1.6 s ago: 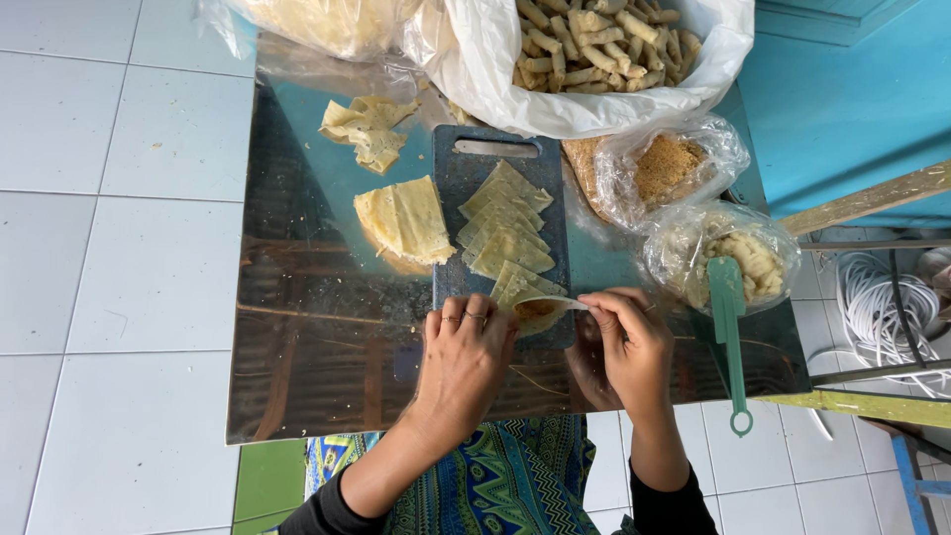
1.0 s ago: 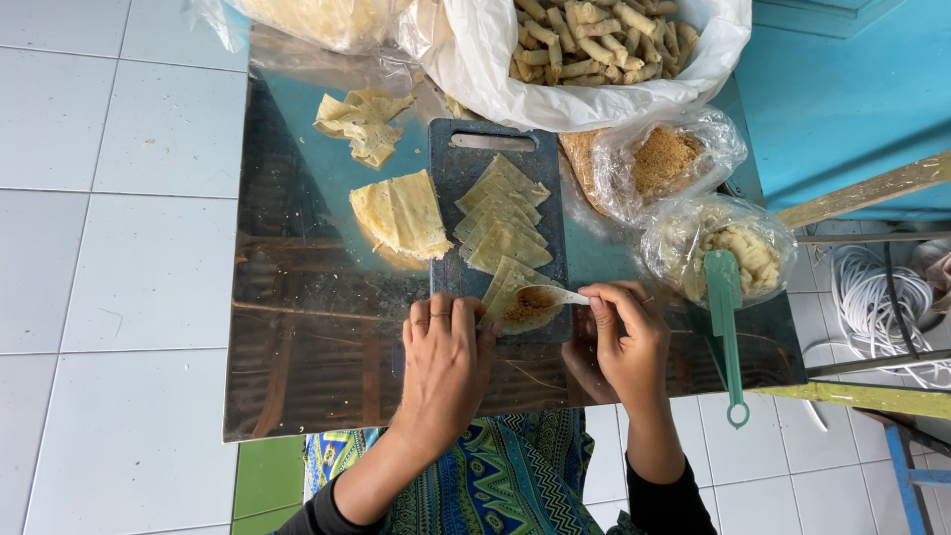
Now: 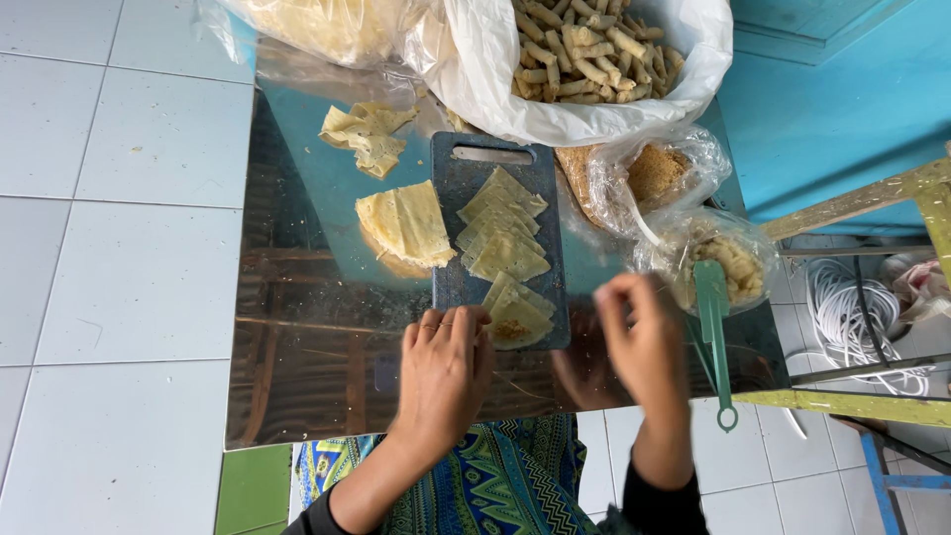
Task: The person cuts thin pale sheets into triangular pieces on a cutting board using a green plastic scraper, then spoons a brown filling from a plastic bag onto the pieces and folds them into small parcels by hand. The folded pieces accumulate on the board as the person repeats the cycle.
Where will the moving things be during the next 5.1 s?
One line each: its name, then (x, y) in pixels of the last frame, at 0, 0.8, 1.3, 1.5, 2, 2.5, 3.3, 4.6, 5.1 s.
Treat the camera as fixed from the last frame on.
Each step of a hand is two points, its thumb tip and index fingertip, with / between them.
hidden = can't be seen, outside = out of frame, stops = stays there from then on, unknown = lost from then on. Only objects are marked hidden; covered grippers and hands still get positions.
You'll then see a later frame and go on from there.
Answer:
thin pale pastry wrapper: (514, 317) (496, 329) (495, 327) (496, 325) (495, 327) (498, 327) (498, 308) (512, 290) (616, 187)
left hand: (484, 332)/(480, 320) (477, 366)/(469, 337) (474, 346)/(478, 319) (478, 335)/(474, 309) (471, 349)/(483, 328) (488, 326)/(477, 327) (491, 308)/(475, 297) (501, 325)/(482, 278) (504, 321)/(484, 304)
right hand: (602, 293)/(613, 293) (516, 352)/(527, 337) (498, 364)/(504, 341) (510, 343)/(510, 331) (505, 357)/(509, 338) (514, 331)/(519, 327) (513, 307)/(521, 301) (546, 304)/(530, 281) (638, 199)/(640, 190)

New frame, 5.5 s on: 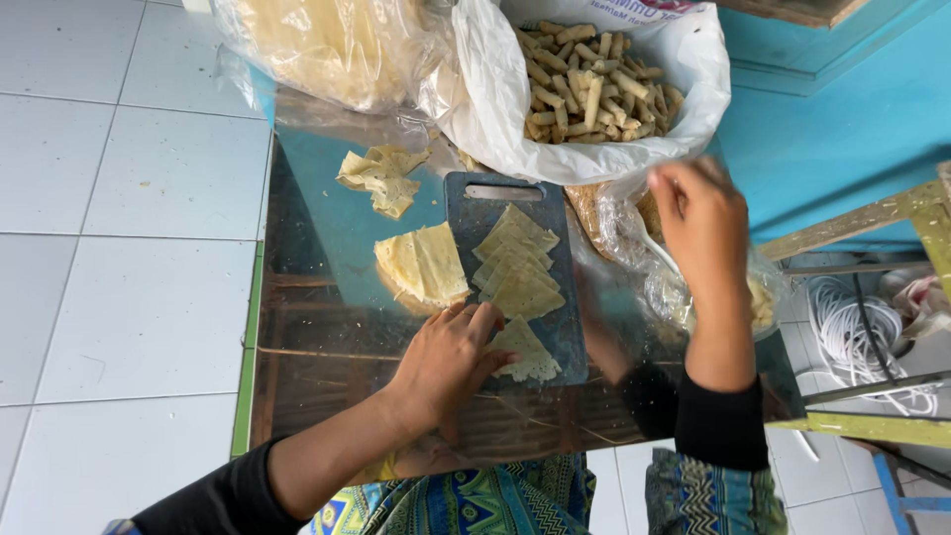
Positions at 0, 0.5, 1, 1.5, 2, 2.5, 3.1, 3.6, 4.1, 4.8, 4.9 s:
white plastic spoon: (654, 248) (640, 233) (660, 222) (659, 259) (538, 352) (540, 348) (687, 223) (671, 219) stops
left hand: (513, 358)/(493, 327) (494, 373)/(489, 336) (488, 374)/(488, 333) (493, 379)/(496, 330) (502, 380)/(500, 327) (505, 376)/(500, 321) (503, 378)/(496, 325) (500, 372)/(497, 321) (501, 377)/(496, 320) (493, 358)/(495, 319) (493, 357)/(495, 319)
right hand: (651, 173)/(657, 172) (654, 245)/(660, 240) (682, 229)/(680, 224) (694, 281)/(689, 274) (580, 360)/(580, 350) (585, 365)/(586, 357) (728, 235)/(722, 234) (775, 325)/(753, 300) (772, 342)/(744, 310) (554, 354)/(524, 324) (556, 353)/(523, 322)

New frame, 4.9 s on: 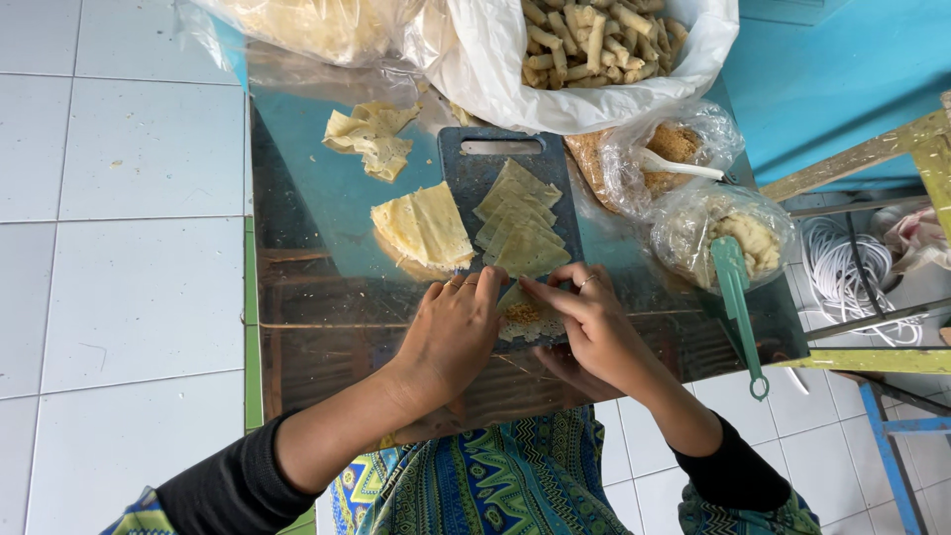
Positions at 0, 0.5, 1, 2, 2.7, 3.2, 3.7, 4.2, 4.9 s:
lacy-edged pale pastry wrapper: (528, 314) (528, 314) (528, 314) (528, 314) (522, 314) (523, 307) (522, 306) (520, 300) (516, 291)
left hand: (498, 318)/(497, 280) (499, 317)/(498, 280) (496, 318)/(497, 282) (495, 322)/(497, 286) (500, 349)/(511, 296) (495, 321)/(499, 310) (488, 322)/(509, 308) (511, 306)/(492, 304) (508, 289)/(496, 290)
right hand: (560, 310)/(526, 282) (584, 289)/(539, 273) (576, 295)/(525, 285) (556, 342)/(555, 303) (537, 334)/(550, 311) (532, 325)/(536, 311) (535, 314)/(534, 302) (532, 301)/(548, 294) (525, 292)/(533, 283)

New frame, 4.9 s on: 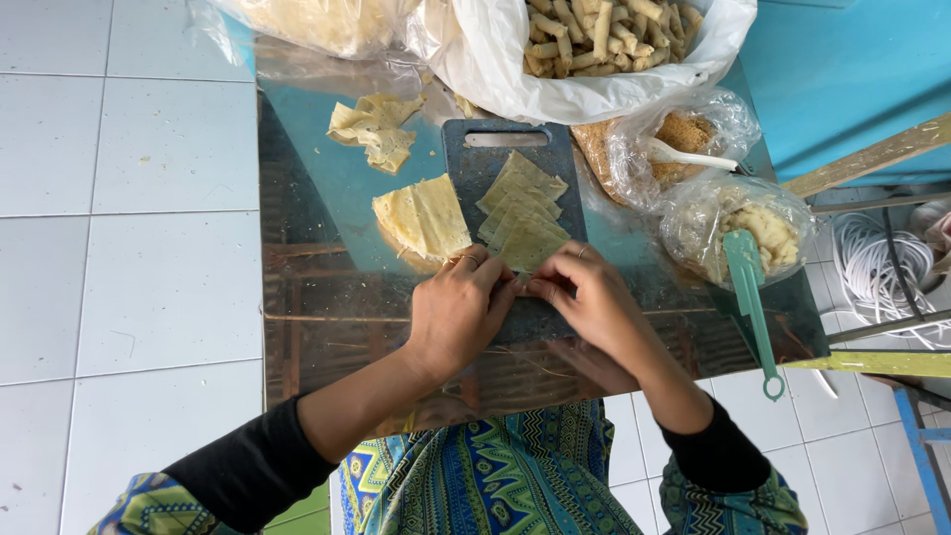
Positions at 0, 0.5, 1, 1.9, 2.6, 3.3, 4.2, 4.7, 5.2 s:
white plastic spoon: (687, 156) (687, 156) (687, 156) (687, 156) (659, 160) (679, 158) (683, 145) (570, 231) (543, 260)
lacy-edged pale pastry wrapper: (523, 285) (526, 289) (523, 296) (670, 37) (623, 69) stops
thin pale pastry wrapper: (533, 244) (533, 244) (533, 244) (533, 244) (538, 265) (550, 270) stops
overlapping bunch of pastry triangles: (523, 221) (523, 221) (523, 221) (523, 221) (524, 238) (534, 241) stops
left hand: (515, 283)/(503, 284) (515, 295)/(506, 288) (517, 294)/(499, 284) (527, 305)/(529, 267) (522, 317)/(522, 278) (487, 275)/(480, 269) (498, 271)/(478, 259) (497, 272)/(481, 267) (500, 295)/(482, 280)
right hand: (534, 287)/(542, 278) (545, 292)/(544, 279) (544, 296)/(542, 285) (741, 88)/(764, 68) (673, 162)/(676, 154) (720, 157)/(714, 153) (718, 143)/(713, 143) (614, 215)/(607, 213) (591, 263)/(580, 252)

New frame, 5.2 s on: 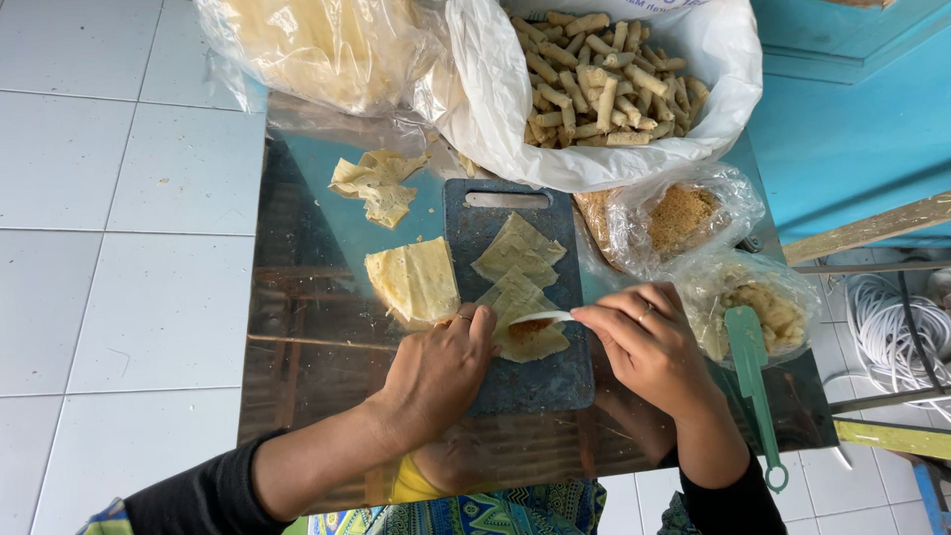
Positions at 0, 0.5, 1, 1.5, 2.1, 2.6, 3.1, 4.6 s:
white plastic spoon: (539, 318) (562, 309) (665, 233) (683, 239) stops
left hand: (495, 348)/(477, 331) (510, 408)/(502, 372) (495, 472)/(504, 413) (504, 493)/(504, 436) (497, 394)/(476, 360) (492, 392)/(476, 361) (492, 404)/(477, 374) (484, 399)/(479, 376)
right hand: (590, 322)/(579, 311) (610, 308)/(606, 303) (709, 254)/(709, 247) (691, 244)/(710, 224) (568, 374)/(569, 368) (551, 373)/(558, 364) (555, 387)/(556, 379) (579, 375)/(575, 369)

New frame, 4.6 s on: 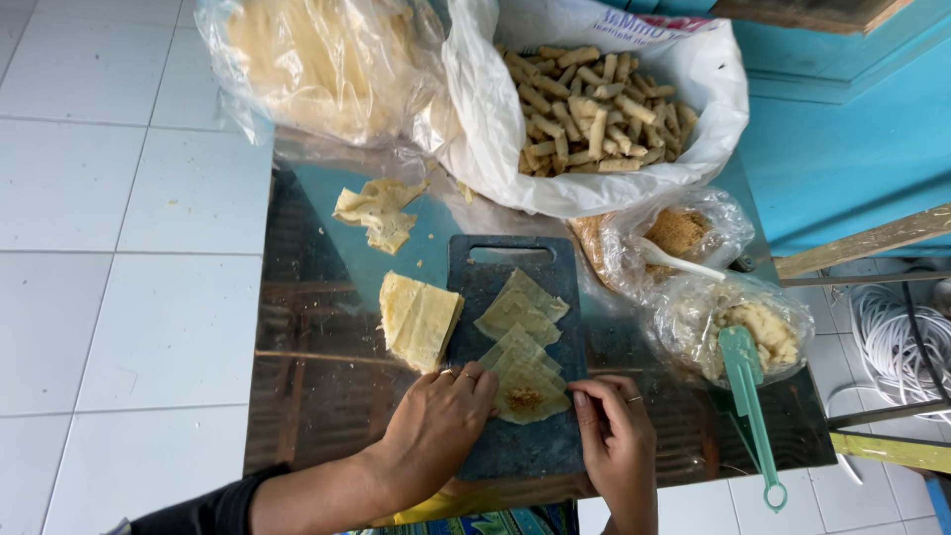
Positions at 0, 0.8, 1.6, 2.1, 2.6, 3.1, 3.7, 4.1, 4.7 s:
thin pale pastry wrapper: (528, 395) (528, 395) (530, 392) (544, 406) (552, 412) (549, 417) stops
left hand: (486, 417)/(481, 394) (474, 420)/(482, 381) (466, 454)/(477, 380) (464, 408)/(481, 376) (515, 425)/(507, 391) (510, 420)/(510, 405) (509, 428)/(517, 398) stops
right hand: (579, 392)/(575, 386) (565, 401)/(576, 396) (577, 399)/(573, 386) (587, 416)/(584, 400) (584, 420)/(582, 407) (572, 433)/(571, 417) (557, 440)/(543, 410) (558, 441)/(543, 417) (582, 441)/(560, 425)

